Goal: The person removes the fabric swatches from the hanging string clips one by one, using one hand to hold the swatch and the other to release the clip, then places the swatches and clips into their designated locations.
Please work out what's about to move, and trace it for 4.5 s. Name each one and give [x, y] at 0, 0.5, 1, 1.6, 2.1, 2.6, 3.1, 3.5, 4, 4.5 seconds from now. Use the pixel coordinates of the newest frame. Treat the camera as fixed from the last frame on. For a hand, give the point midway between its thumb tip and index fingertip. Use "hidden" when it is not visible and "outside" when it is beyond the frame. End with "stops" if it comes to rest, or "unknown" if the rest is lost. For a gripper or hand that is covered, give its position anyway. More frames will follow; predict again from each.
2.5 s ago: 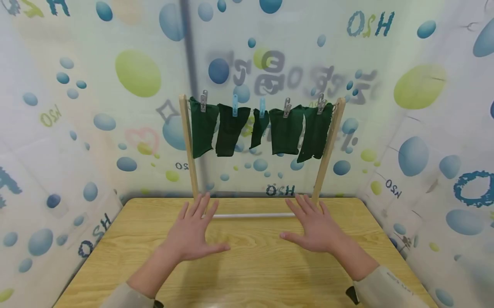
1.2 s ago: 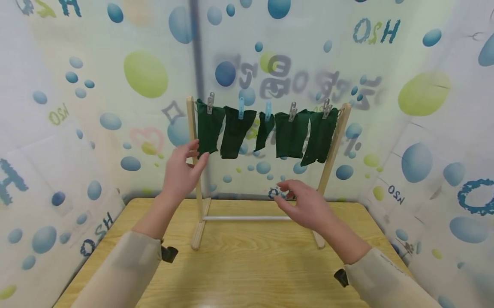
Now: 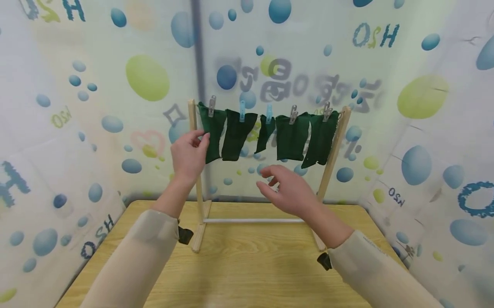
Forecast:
green fabric swatch: [212, 132] [212, 131] [210, 135] [210, 138] [210, 138] [208, 137] [205, 135] [205, 137] [202, 138] [188, 151]
gray clothespin: [212, 106] [212, 106] [212, 106] [210, 110] [213, 111] [211, 109] [211, 110] [212, 112] [219, 111] [250, 134]
left hand: [203, 133] [203, 134] [198, 137] [198, 140] [201, 141] [197, 136] [193, 131] [197, 128] [189, 128] [177, 139]
right hand: [254, 180] [236, 150] [219, 121] [205, 103] [202, 109] [201, 106] [206, 109] [212, 106] [221, 109] [254, 132]

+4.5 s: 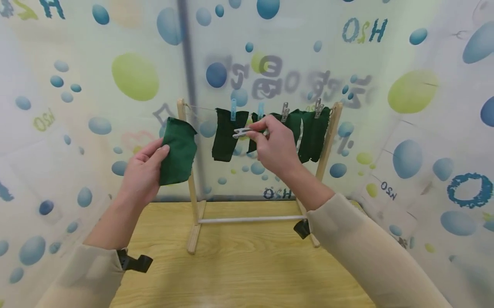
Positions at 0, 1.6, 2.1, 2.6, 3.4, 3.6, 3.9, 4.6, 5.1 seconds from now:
green fabric swatch: [178, 151] [141, 196] [140, 209] [144, 216] [144, 230] [144, 234] [141, 238] [149, 234] [148, 235]
gray clothespin: [242, 133] [302, 186] [325, 201] [337, 210] [328, 221] stops
left hand: [166, 140] [132, 180] [133, 195] [138, 202] unknown
right hand: [245, 131] [303, 187] [326, 203] [336, 210] [329, 221] stops

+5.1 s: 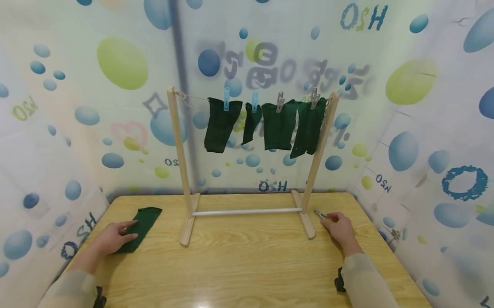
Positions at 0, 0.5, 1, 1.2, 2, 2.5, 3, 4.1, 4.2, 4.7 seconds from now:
green fabric swatch: [141, 228] [140, 228] [138, 228] [138, 228] [135, 231] [134, 232] [135, 231] [136, 232] [136, 232] [130, 237]
left hand: [133, 227] [133, 227] [130, 230] [131, 229] [130, 230] [129, 230] [128, 231] [126, 230] [125, 229] [111, 223]

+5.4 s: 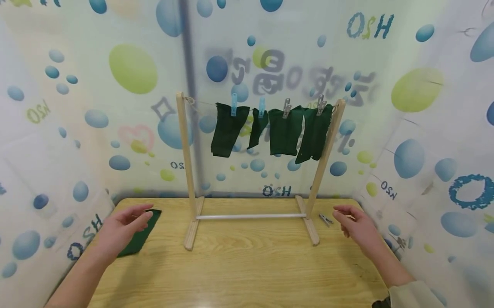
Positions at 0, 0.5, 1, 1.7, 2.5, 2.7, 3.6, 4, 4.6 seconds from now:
dark green fabric swatch: [228, 130] [228, 130] [228, 130] [231, 130] [228, 135] [228, 134] [228, 136] [227, 137] [218, 150]
light blue clothespin: [234, 104] [234, 104] [234, 104] [234, 104] [234, 107] [233, 108] [236, 108] [240, 108] [269, 125]
left hand: [147, 209] [177, 194] [205, 158] [216, 122] [223, 121] [223, 121] [217, 117] [216, 116] [207, 130]
right hand: [329, 209] [304, 186] [273, 151] [236, 112] [225, 104] [225, 106] [229, 107] [237, 107] [272, 126]

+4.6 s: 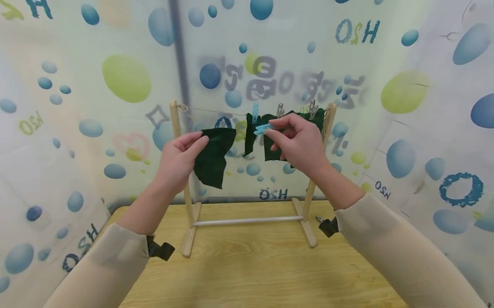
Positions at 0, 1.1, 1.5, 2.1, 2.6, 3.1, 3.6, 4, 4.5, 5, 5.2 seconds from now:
dark green fabric swatch: [213, 156] [167, 213] [154, 223] [158, 230] [165, 240] [165, 237] [168, 238] [168, 239] stops
light blue clothespin: [262, 129] [332, 210] [347, 220] [347, 226] [348, 228] [344, 226] stops
left hand: [201, 136] [159, 193] [145, 205] [154, 212] [158, 227] [158, 225] [161, 227] [160, 232] [160, 238] stops
right hand: [265, 131] [333, 208] [347, 218] [348, 224] [349, 226] [347, 228] stops

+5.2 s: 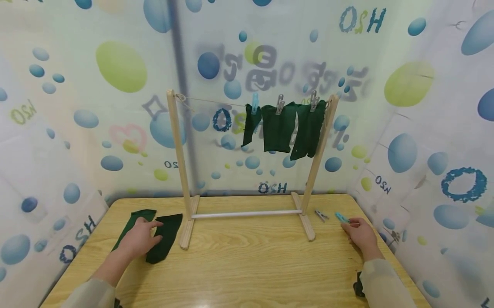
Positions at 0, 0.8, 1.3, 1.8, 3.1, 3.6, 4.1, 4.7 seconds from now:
light blue clothespin: [341, 218] [338, 216] [334, 215] stops

